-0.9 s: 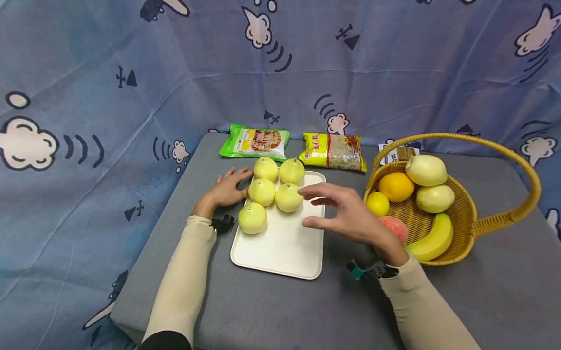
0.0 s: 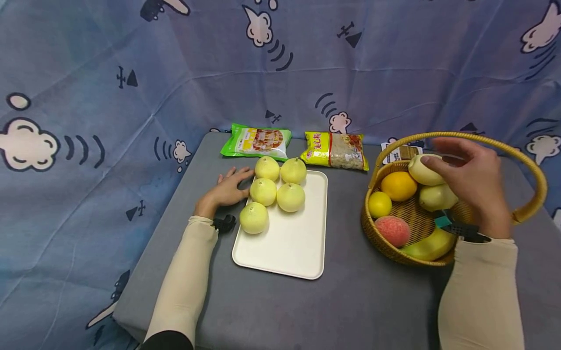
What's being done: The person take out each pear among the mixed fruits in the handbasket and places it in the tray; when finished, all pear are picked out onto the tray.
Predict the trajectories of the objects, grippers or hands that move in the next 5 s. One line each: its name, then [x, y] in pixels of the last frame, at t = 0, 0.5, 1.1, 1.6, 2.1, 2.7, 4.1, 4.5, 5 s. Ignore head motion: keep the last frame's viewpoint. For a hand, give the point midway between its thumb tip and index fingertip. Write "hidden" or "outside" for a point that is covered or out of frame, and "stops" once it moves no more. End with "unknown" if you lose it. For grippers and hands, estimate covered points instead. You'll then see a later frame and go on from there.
pale yellow pear: [427, 169] [428, 169] [431, 172] [424, 176] [413, 190] [364, 197] [284, 223] stops
right hand: [436, 151] [434, 163] [438, 165] [429, 171] [415, 186] [367, 196] [290, 223] [290, 222] [297, 220]

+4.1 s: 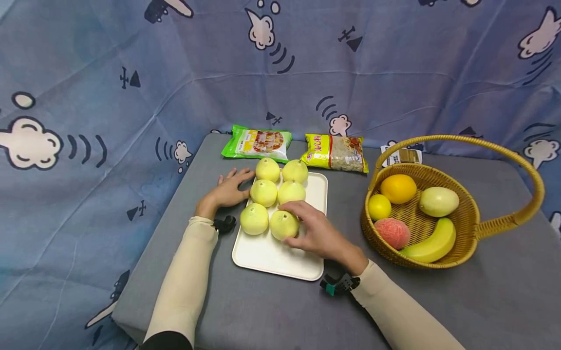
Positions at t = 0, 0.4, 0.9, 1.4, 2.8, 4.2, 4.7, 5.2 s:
pale yellow pear: [439, 201] [439, 201] [439, 201] [439, 201] [429, 203] [358, 228] [314, 236] [278, 250]
right hand: [290, 225] [290, 223] [297, 221] [363, 201] [433, 200] [362, 227] [321, 235] [284, 248]

